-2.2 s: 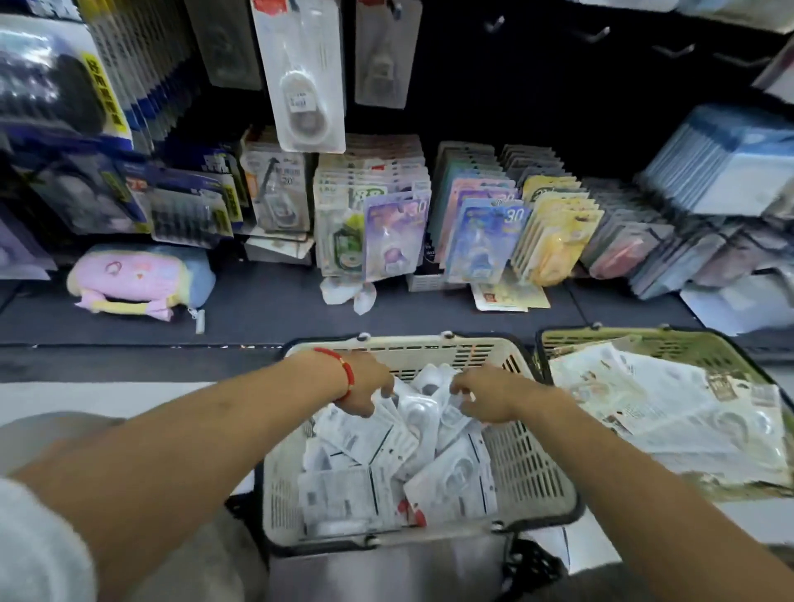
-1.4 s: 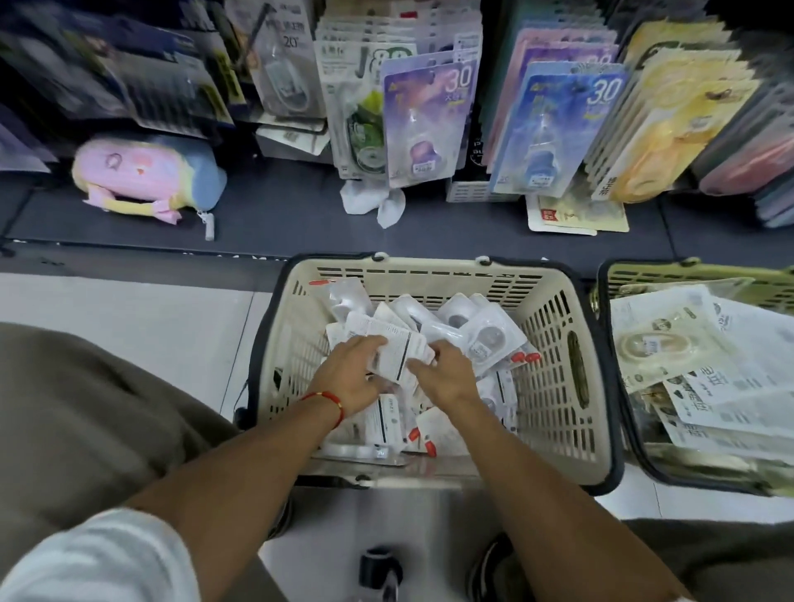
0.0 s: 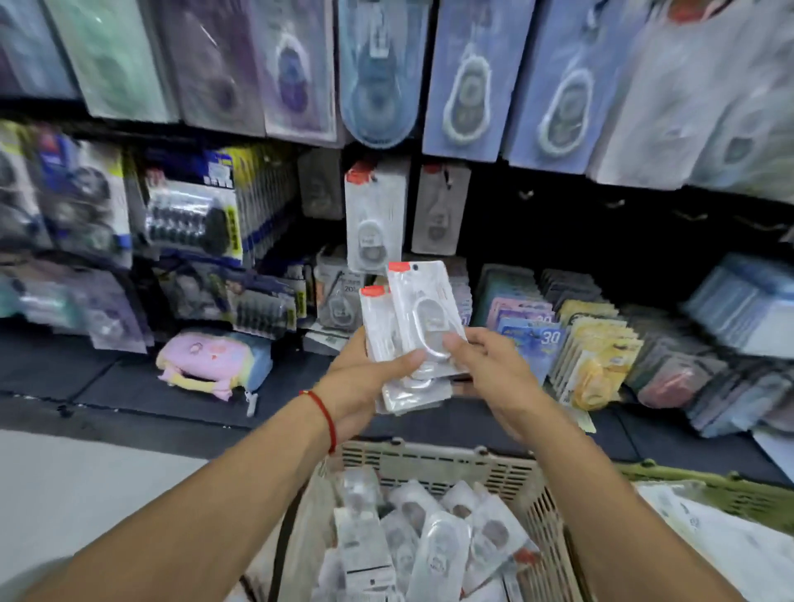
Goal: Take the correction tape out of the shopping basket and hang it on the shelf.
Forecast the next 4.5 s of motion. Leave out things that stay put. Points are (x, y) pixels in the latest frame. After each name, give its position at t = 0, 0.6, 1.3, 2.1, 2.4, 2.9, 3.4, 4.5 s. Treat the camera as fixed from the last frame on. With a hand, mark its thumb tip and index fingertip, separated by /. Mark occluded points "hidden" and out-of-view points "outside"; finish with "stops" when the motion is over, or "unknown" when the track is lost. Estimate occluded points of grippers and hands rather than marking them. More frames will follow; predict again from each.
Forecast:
white correction tape pack with red label: (426, 317) (449, 236) (447, 196) hidden hidden hidden hidden hidden
white correction tape pack with red label: (385, 338) (357, 263) (419, 260) (453, 239) (456, 196) hidden hidden hidden
white correction tape pack with red label: hidden hidden (381, 233) (371, 221) (417, 228) (449, 211) (435, 214) (428, 196)
left hand: (427, 358)/(417, 327) (380, 290)/(348, 256) (441, 298)/(413, 266) (384, 275)/(362, 244) (416, 290)/(407, 249) (398, 296)/(388, 246) (390, 297)/(388, 238) (378, 306)/(387, 248)
right hand: (443, 334)/(439, 341) (460, 255)/(467, 256) (441, 288)/(434, 298) (470, 252)/(472, 259) (437, 278)/(433, 280) (462, 255)/(467, 256) (457, 260)/(464, 260) (434, 273)/(430, 232)

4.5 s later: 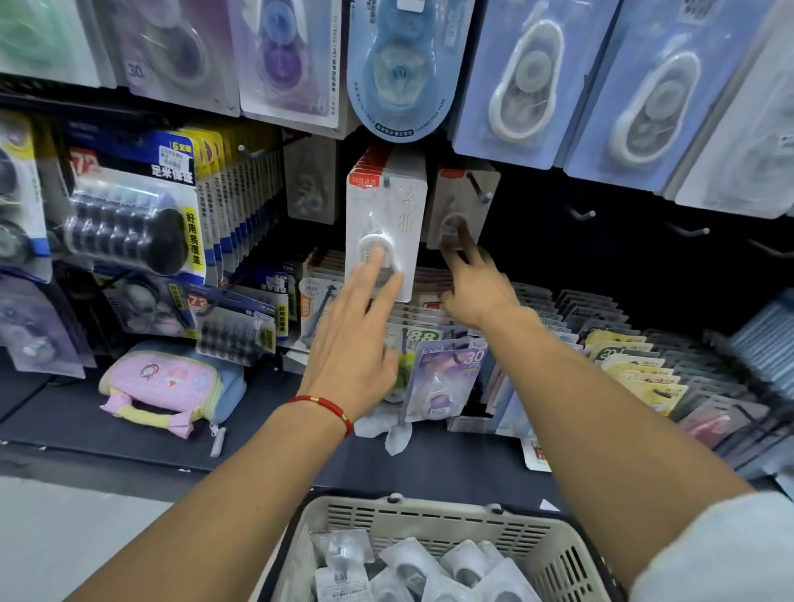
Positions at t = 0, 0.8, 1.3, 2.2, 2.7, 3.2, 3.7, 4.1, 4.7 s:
white correction tape pack with red label: (460, 207) (457, 250) stops
white correction tape pack with red label: hidden hidden hidden hidden hidden outside outside outside (456, 463)
white correction tape pack with red label: hidden hidden hidden hidden hidden outside outside outside (390, 455)
white correction tape pack with red label: hidden hidden hidden outside (325, 574) (355, 594) outside (321, 588) (365, 439)
white correction tape pack with red label: hidden hidden hidden hidden (291, 559) (328, 573) outside (298, 596) (341, 452)
left hand: (382, 342)/(397, 268) outside outside outside outside/(301, 576) outside/(346, 570) outside outside/(331, 588) (433, 481)/(376, 444)
right hand: (447, 295)/(442, 244) outside outside (431, 601)/outside outside (442, 561)/(432, 569) outside/(456, 570) outside/(482, 562) (469, 491)/(479, 481)

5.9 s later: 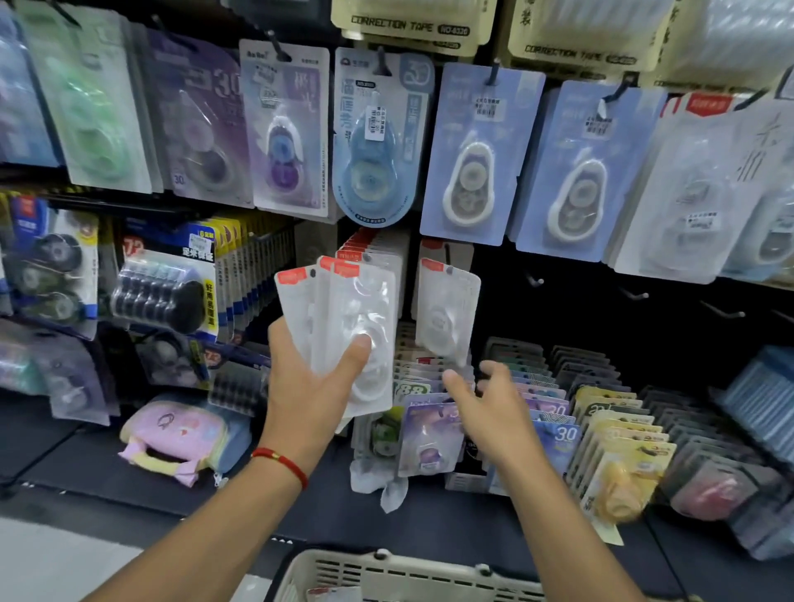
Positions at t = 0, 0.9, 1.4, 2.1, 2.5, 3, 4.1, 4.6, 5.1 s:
white correction tape pack with red label: (360, 333) (450, 329) (447, 299) hidden hidden hidden hidden hidden hidden
white correction tape pack with red label: (324, 317) (347, 335) (377, 347) (448, 327) (447, 309) hidden hidden hidden hidden
white correction tape pack with red label: (299, 317) (299, 322) (329, 330) (349, 355) (382, 355) (446, 333) (434, 284) (442, 333) (442, 333)
left hand: (367, 337)/(317, 308) (352, 339)/(318, 317) (380, 352)/(340, 323) (357, 364)/(339, 328) (381, 373)/(355, 331) (412, 404)/(405, 340) (364, 400)/(372, 324) (384, 509)/(415, 471) outside
right hand: (444, 363)/(467, 356) (463, 347)/(473, 340) (441, 376)/(441, 373) (460, 344)/(466, 342) (443, 376)/(441, 376) (458, 358)/(455, 348) (434, 356)/(435, 319) (496, 471)/(485, 462) outside

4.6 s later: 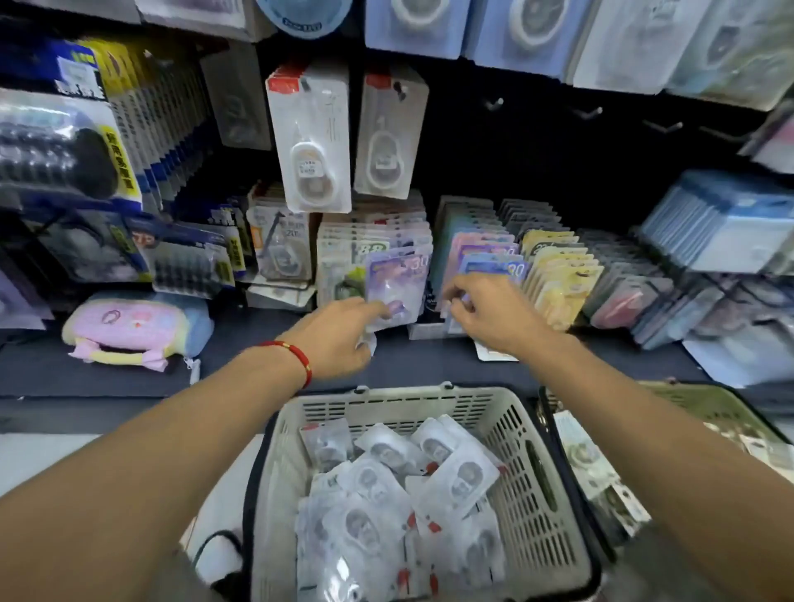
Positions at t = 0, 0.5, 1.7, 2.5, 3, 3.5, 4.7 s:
white correction tape pack with red label: hidden hidden hidden hidden (476, 477) (435, 414) (406, 158)
white correction tape pack with red label: hidden hidden hidden (450, 455) (394, 451) (394, 394) (303, 184)
white correction tape pack with red label: hidden hidden (439, 500) (368, 483) (363, 426) (380, 387) (261, 159)
white correction tape pack with red label: hidden hidden (348, 492) (326, 466) (346, 430) (370, 386) (227, 156)
left hand: (360, 345)/(384, 313) (389, 523)/(397, 497) (355, 496)/(350, 477) (379, 500)/(357, 473) (396, 473)/(379, 435) (436, 409)/(415, 386) (323, 201)/(255, 152)
right hand: (457, 301)/(446, 296) (478, 485)/(441, 449) (449, 517)/(443, 493) (474, 475)/(472, 450) (472, 435)/(459, 423) (424, 350)/(435, 316) (419, 167)/(438, 152)

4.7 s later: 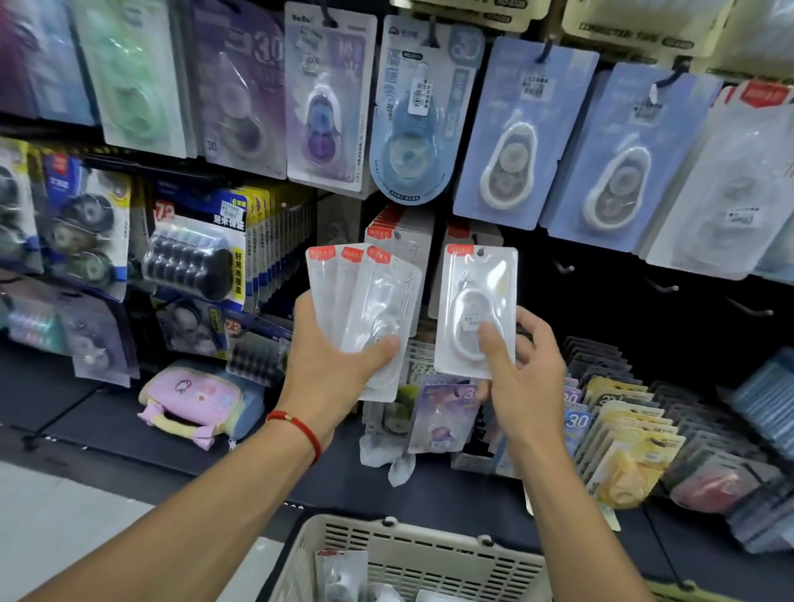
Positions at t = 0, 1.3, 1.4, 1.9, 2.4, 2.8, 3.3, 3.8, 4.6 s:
white correction tape pack with red label: (380, 320) (476, 309) (475, 308) (474, 284) hidden hidden hidden hidden hidden
white correction tape pack with red label: (349, 294) (373, 330) (374, 330) (404, 349) (475, 311) (473, 306) hidden hidden hidden
white correction tape pack with red label: (323, 289) (326, 300) (325, 299) (357, 316) (371, 338) (369, 329) (453, 314) (473, 303) (473, 303)
left hand: (394, 339)/(346, 290) (390, 332)/(354, 305) (391, 330)/(354, 305) (422, 355)/(381, 319) (378, 345)/(367, 320) (376, 342)/(364, 316) (430, 365)/(425, 309) (434, 376)/(439, 318) (415, 484)/(428, 455)
right hand: (488, 322)/(507, 307) (491, 330)/(498, 320) (492, 327)/(498, 318) (412, 383)/(420, 379) (488, 332)/(494, 324) (486, 346)/(494, 339) (462, 349)/(476, 334) (487, 342)/(502, 327) (492, 511)/(485, 506)

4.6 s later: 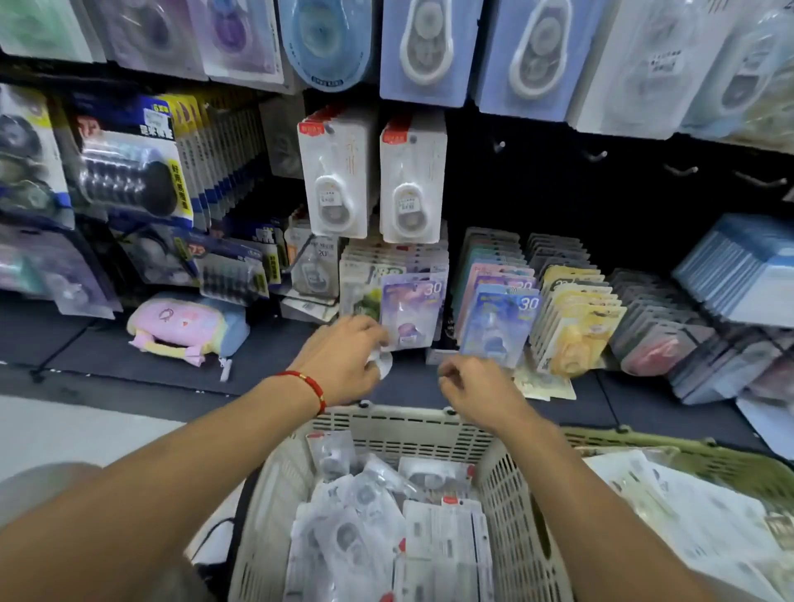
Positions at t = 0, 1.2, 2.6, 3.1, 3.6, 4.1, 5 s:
white correction tape pack with red label: hidden hidden hidden (456, 561) (464, 566) (469, 529) (444, 277)
white correction tape pack with red label: hidden hidden (392, 477) (413, 504) (365, 518) (378, 493) (397, 248)
white correction tape pack with red label: hidden hidden (328, 470) (359, 477) (346, 485) (360, 463) hidden
white correction tape pack with red label: hidden (424, 502) (305, 457) (337, 449) (331, 477) (343, 454) (358, 231)
left hand: (373, 362)/(385, 339) (414, 518)/(419, 489) (325, 504)/(317, 471) (340, 505)/(343, 466) (363, 519)/(352, 494) (380, 498)/(362, 461) (432, 290)/(398, 238)
right hand: (445, 378)/(440, 377) (426, 526)/(428, 502) (433, 503)/(421, 483) (417, 436)/(418, 454) (452, 529)/(457, 500) (467, 521)/(456, 485) (453, 285)/(471, 276)

